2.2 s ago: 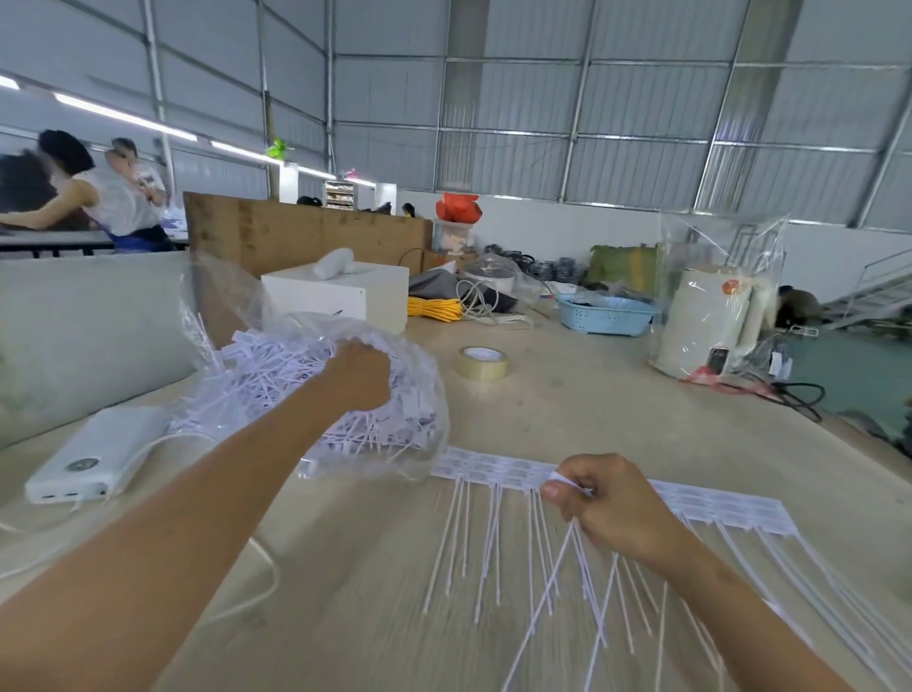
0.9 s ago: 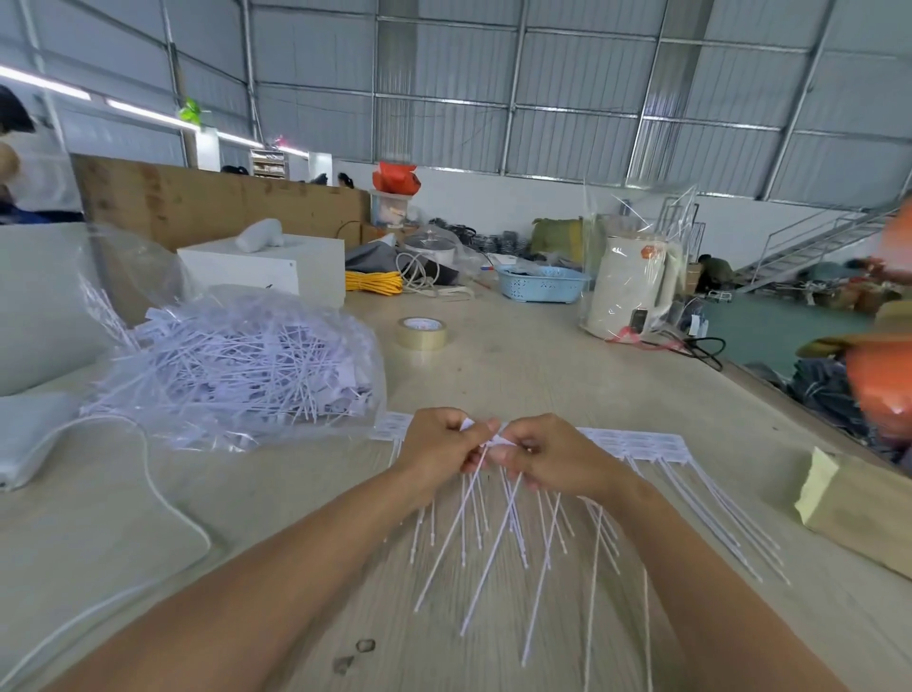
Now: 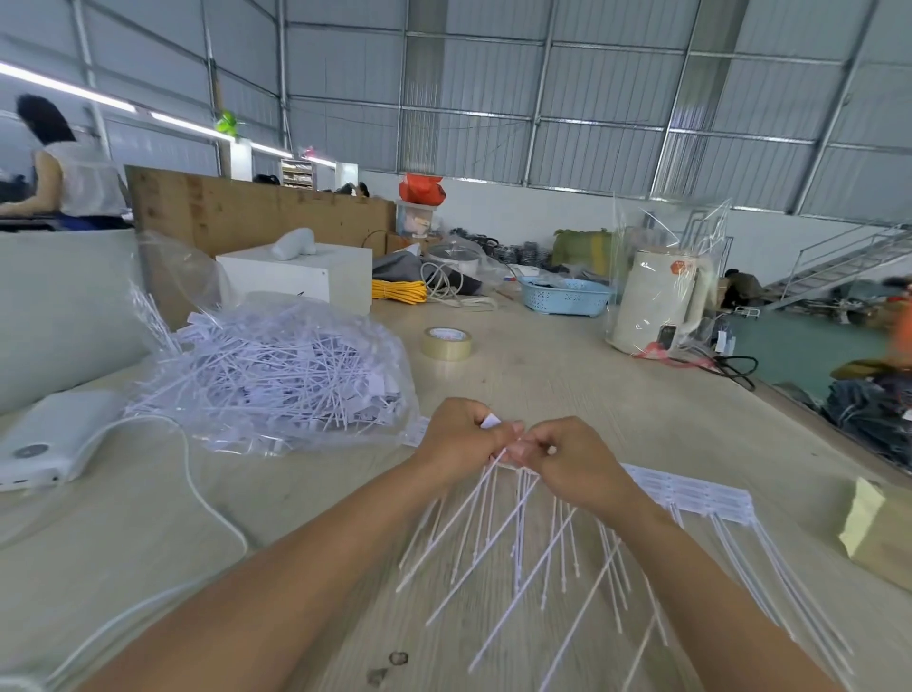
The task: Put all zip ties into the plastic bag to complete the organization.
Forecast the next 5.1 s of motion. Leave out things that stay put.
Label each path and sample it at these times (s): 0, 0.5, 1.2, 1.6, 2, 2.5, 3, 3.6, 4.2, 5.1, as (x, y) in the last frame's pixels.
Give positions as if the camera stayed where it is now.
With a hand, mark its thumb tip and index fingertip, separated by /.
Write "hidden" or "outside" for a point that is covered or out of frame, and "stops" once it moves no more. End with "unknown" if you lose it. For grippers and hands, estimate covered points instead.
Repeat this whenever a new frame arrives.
white zip tie strip: (556, 488) (553, 481) (595, 500) (586, 502) (581, 491) (572, 484) (572, 481) (573, 467) (554, 466) (574, 477)
bunch of loose white zip ties: hidden hidden (487, 409) (502, 425) (503, 415) (497, 420) (483, 407) (488, 375) (467, 414) hidden
left hand: (520, 421)/(506, 446) (507, 434)/(490, 449) (516, 403)/(515, 418) (542, 415)/(526, 435) (530, 409)/(524, 428) (532, 420)/(522, 435) (511, 401)/(499, 419) (500, 390)/(502, 384) (456, 439)/(457, 439) (333, 366)/(322, 350)
right hand: (514, 442)/(516, 460) (507, 437)/(510, 434) (530, 443)/(519, 446) (516, 467)/(531, 419) (527, 439)/(539, 471) (527, 435)/(530, 468) (528, 409)/(530, 435) (535, 409)/(539, 440) (508, 418)/(519, 439) (526, 433)/(533, 456)

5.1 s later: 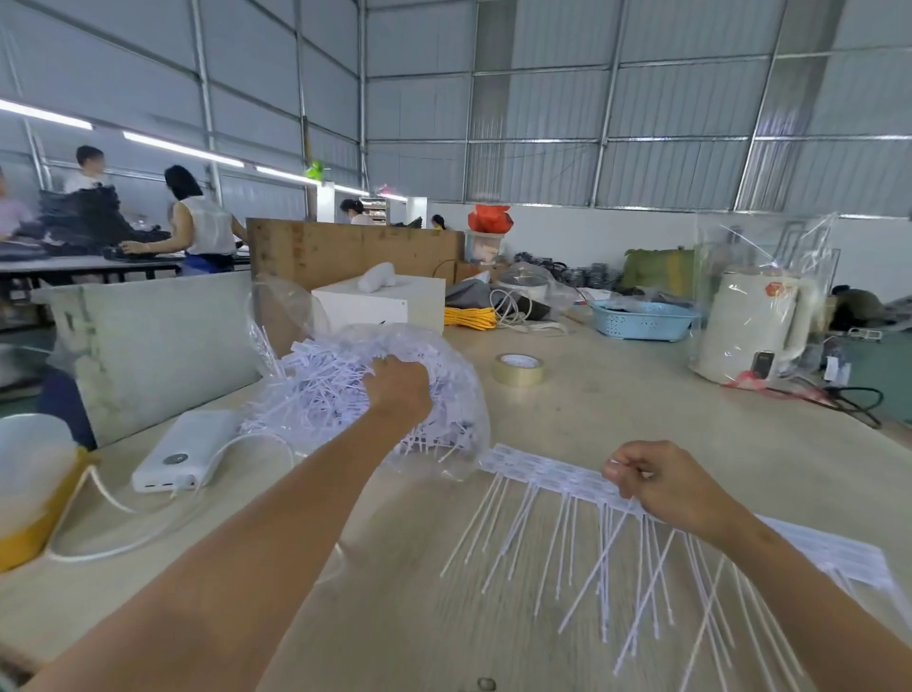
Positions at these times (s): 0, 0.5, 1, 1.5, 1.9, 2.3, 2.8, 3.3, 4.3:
white zip tie strip: (663, 517) (644, 503) (646, 477) (642, 484) (636, 477) (654, 435) (634, 469) (636, 463) (657, 418)
bunch of loose white zip ties: hidden hidden hidden hidden hidden (545, 433) (601, 459) (589, 439) (587, 434)
left hand: (413, 392)/(403, 377) (609, 460)/(596, 483) (622, 446)/(617, 472) (625, 455)/(618, 472) (619, 453)/(608, 472) (573, 416)/(569, 442) (612, 404)/(627, 448) (617, 432)/(615, 447) (607, 410)/(605, 441)
right hand: (607, 466)/(616, 490) (622, 503)/(618, 495) (626, 481)/(654, 495) (633, 488)/(631, 501) (637, 475)/(631, 485) (632, 429)/(632, 448) (633, 482)/(623, 429) (620, 472)/(632, 467) (634, 418)/(641, 441)

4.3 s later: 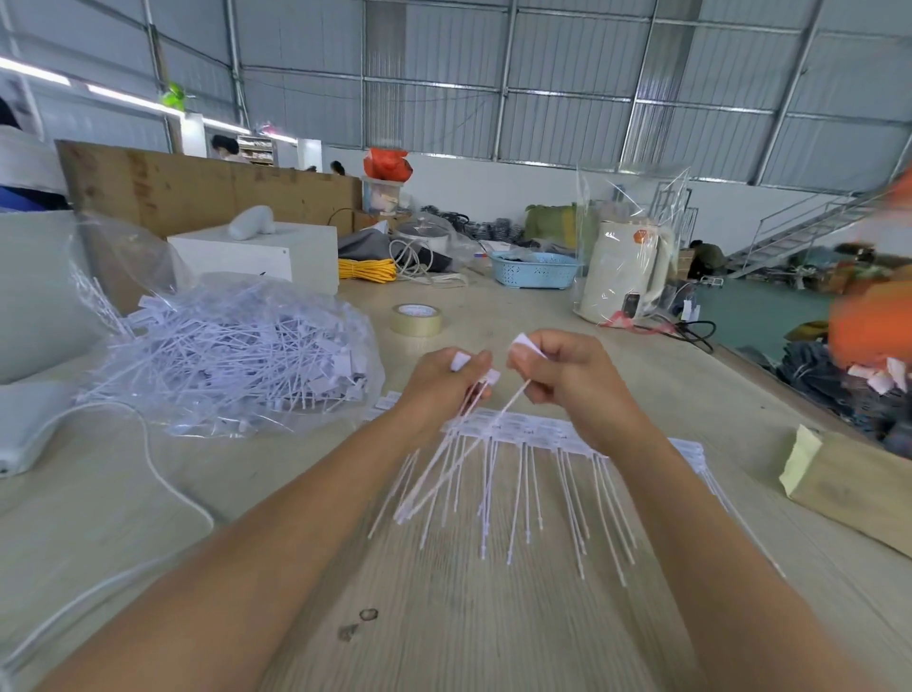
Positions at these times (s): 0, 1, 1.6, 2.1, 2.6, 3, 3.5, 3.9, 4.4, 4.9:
clear plastic bag of zip ties: (239, 357) (239, 357) (239, 357) (229, 351) (227, 351) (222, 349) (230, 355) stops
bunch of loose white zip ties: (470, 371) (521, 378) (443, 315) hidden hidden hidden hidden hidden hidden hidden
left hand: (488, 347)/(486, 376) (510, 345)/(529, 383) (434, 358)/(456, 377) (241, 370)/(245, 380) (287, 346)/(281, 333) (327, 382)/(322, 349) (460, 425)/(467, 417) (451, 399)/(438, 384) (437, 420)/(430, 402) (419, 408)/(416, 389)
right hand: (508, 350)/(513, 370) (509, 375)/(511, 387) (418, 295)/(427, 282) (349, 372)/(345, 322) (372, 368)/(370, 282) (377, 375)/(341, 323) (562, 432)/(572, 418) (574, 452)/(570, 422) (595, 449)/(575, 418) (590, 444)/(568, 407)

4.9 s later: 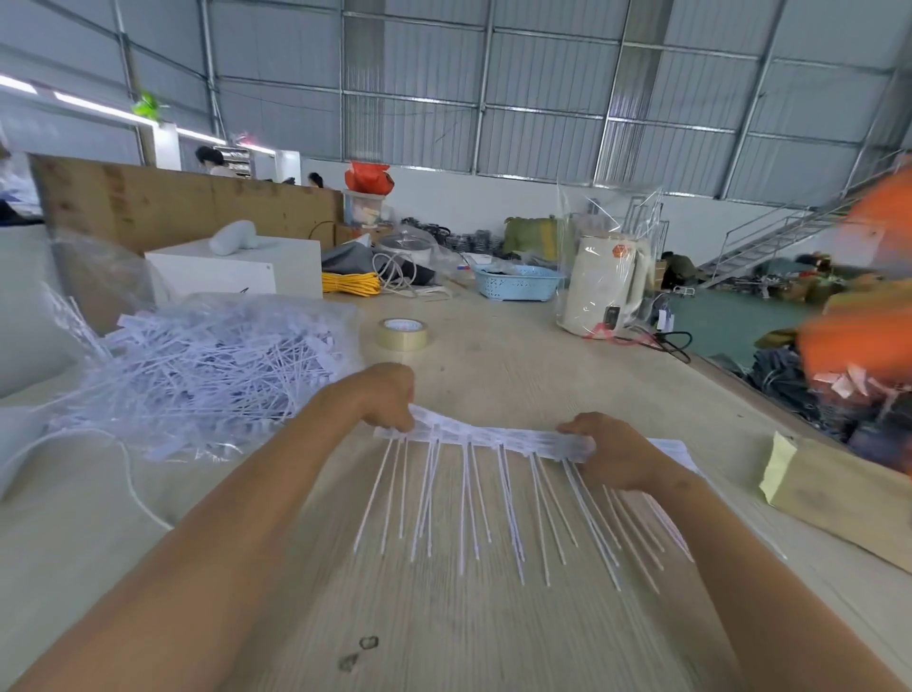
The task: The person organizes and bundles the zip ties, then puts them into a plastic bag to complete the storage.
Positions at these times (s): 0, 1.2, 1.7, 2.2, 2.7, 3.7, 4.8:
white zip tie strip: (499, 438) (601, 478) (602, 461) (615, 483) (615, 475) (617, 472) (619, 485)
left hand: (411, 425)/(407, 406) (450, 397)/(433, 418) (441, 409)/(431, 418) (440, 367)/(463, 399) (454, 373)/(458, 390) (469, 379)/(455, 409) (472, 388)/(468, 398)
right hand: (580, 457)/(557, 420) (445, 421)/(444, 423) (448, 443)/(453, 447) (461, 416)/(453, 392) (461, 405)/(477, 410) (476, 402)/(476, 409) (460, 408)/(476, 368)

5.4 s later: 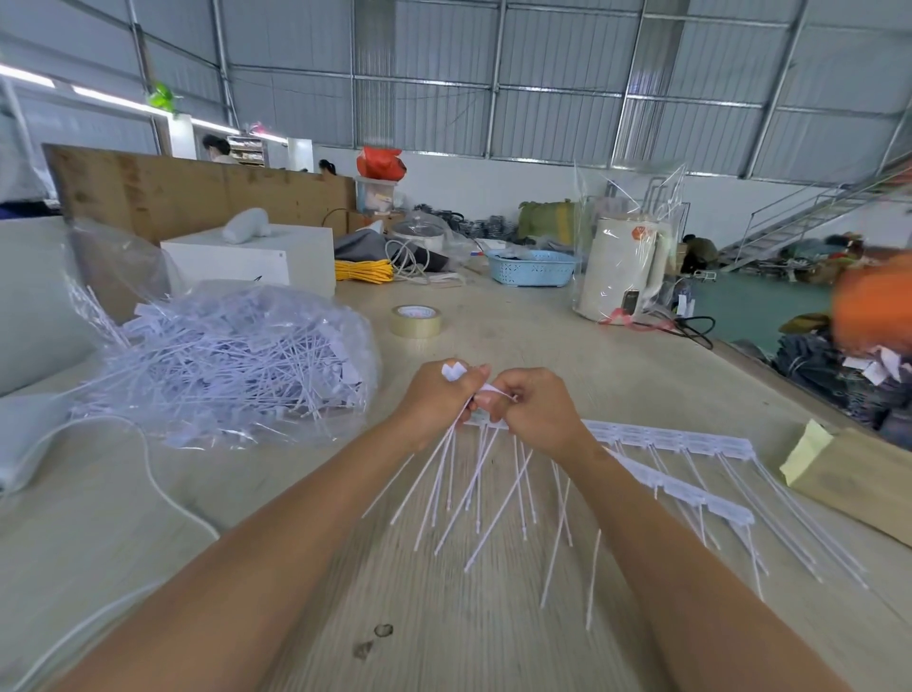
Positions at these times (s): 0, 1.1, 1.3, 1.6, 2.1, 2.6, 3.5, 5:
white zip tie strip: (634, 468) (598, 455) (596, 450) (588, 461) (587, 461) (589, 459) (590, 452) (591, 451)
bunch of loose white zip ties: (453, 375) (441, 368) (437, 362) (466, 391) (458, 379) (467, 382) (450, 383) (465, 382)
left hand: (485, 364)/(477, 395) (460, 362)/(453, 384) (468, 346)/(460, 369) (469, 328)/(508, 373) (483, 349)/(484, 377) (487, 350)/(492, 395) (477, 336)/(468, 373) (495, 368)/(485, 391)
right hand: (478, 393)/(485, 411) (478, 386)/(489, 403) (481, 388)/(470, 382) (481, 408)/(481, 370) (482, 402)/(491, 417) (487, 388)/(488, 401) (501, 382)/(503, 399) (490, 404)/(505, 418)

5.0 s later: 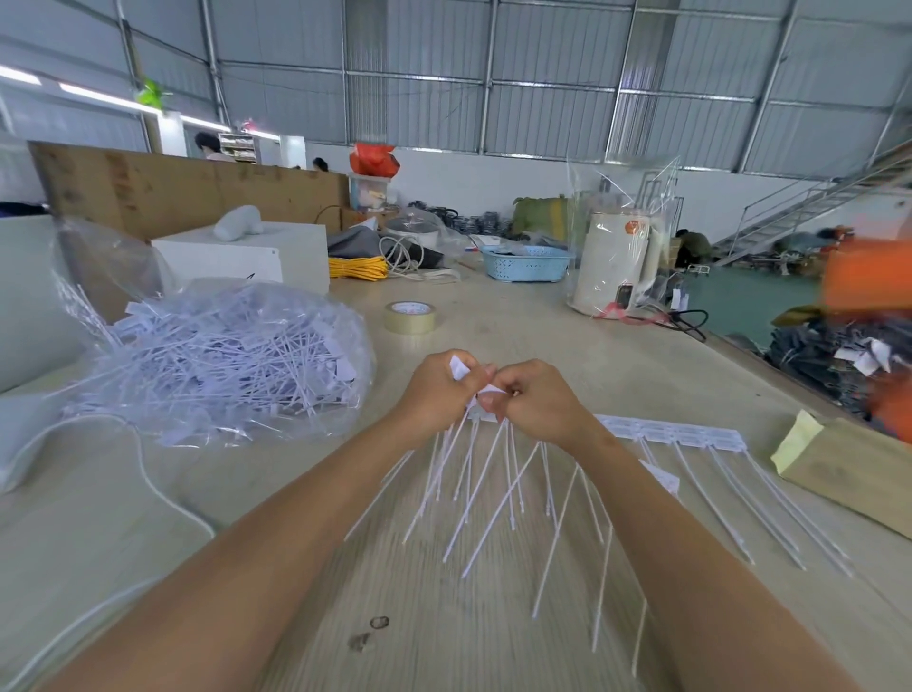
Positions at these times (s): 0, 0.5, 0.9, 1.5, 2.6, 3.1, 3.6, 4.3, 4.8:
white zip tie strip: (584, 442) (603, 407) (577, 440) (567, 458) (501, 462) (501, 462) (501, 462) (501, 462) (571, 469)
bunch of loose white zip ties: (459, 377) (407, 371) (447, 374) (437, 359) (240, 382) (263, 376) hidden hidden hidden
left hand: (489, 362)/(479, 385) (436, 345)/(429, 366) (460, 344)/(467, 354) (441, 318)/(460, 337) (210, 310)/(241, 326) (263, 367)/(254, 389) (338, 353)/(296, 301) (384, 366)/(354, 377) (524, 448)/(509, 422)
right hand: (484, 398)/(499, 412) (479, 372)/(487, 383) (488, 379)/(479, 379) (501, 415)/(490, 397) (229, 365)/(207, 372) (355, 334)/(358, 248) (371, 334)/(372, 243) (414, 349)/(407, 326) (603, 462)/(613, 433)

